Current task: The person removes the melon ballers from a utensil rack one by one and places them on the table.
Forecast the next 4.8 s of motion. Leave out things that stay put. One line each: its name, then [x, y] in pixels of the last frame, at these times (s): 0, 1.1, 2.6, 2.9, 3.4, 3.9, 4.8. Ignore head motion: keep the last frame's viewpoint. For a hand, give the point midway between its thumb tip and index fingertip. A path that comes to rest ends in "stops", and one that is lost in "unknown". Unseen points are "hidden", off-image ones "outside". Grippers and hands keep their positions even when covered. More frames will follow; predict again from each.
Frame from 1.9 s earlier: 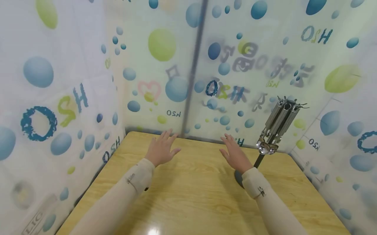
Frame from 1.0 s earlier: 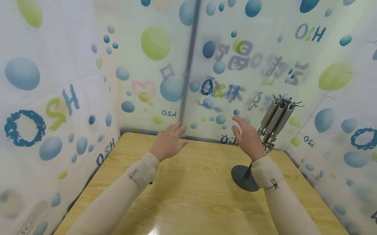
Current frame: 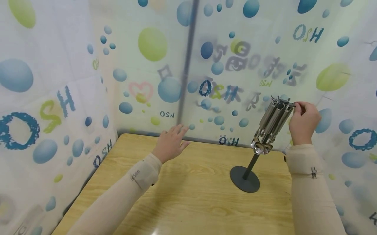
left hand: [186, 135] [205, 133] [265, 125] [269, 123] [273, 119] [274, 120] [273, 116]

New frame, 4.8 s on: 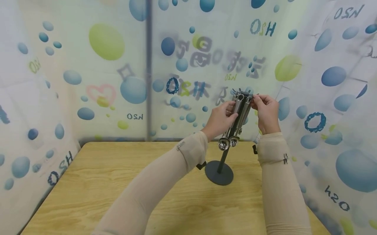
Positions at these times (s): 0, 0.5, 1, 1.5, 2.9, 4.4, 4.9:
steel melon baller: [232, 121] [229, 123] [224, 128] [218, 131] [205, 143] [200, 158] [201, 164]
left hand: [235, 108] [232, 111] [227, 115] [220, 118] [205, 132] [199, 146] [199, 150]

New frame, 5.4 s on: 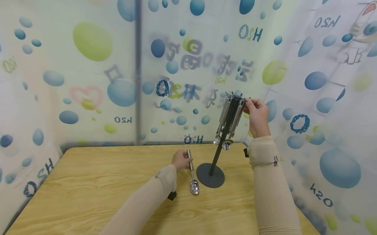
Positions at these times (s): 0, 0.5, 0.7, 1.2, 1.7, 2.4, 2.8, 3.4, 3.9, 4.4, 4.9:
steel melon baller: [191, 170] [191, 172] [191, 173] [191, 174] [191, 177] stops
left hand: [188, 158] [188, 162] [187, 164] [187, 160] [201, 144] [214, 120] [217, 116] [221, 117] [221, 117] [218, 114] [217, 113]

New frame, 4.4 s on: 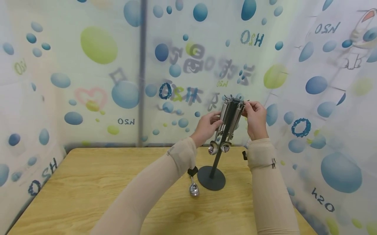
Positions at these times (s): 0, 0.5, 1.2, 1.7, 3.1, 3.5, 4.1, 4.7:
steel melon baller: [220, 126] [218, 125] [213, 126] [206, 131] [193, 141] [190, 144] [188, 152] [185, 160]
left hand: [219, 116] [219, 115] [213, 116] [207, 120] [194, 133] [190, 136] [188, 144] [185, 150]

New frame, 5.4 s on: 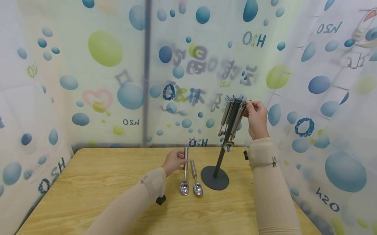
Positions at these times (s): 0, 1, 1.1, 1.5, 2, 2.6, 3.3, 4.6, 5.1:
steel melon baller: [186, 168] [186, 173] [186, 173] [186, 174] [185, 175] [197, 188] stops
left hand: [184, 157] [181, 165] [181, 166] [181, 169] [181, 170] [190, 152] [215, 133] [234, 124] [238, 125]

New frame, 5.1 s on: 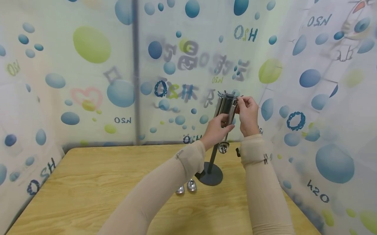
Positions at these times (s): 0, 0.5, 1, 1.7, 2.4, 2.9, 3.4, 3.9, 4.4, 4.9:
steel melon baller: [229, 124] [230, 125] [229, 126] [230, 127] [225, 128] [219, 130] [212, 132] [207, 133] [203, 136] [197, 138]
left hand: [230, 121] [229, 119] [229, 119] [231, 120] [225, 122] [218, 123] [212, 125] [206, 127] [202, 129] [196, 132]

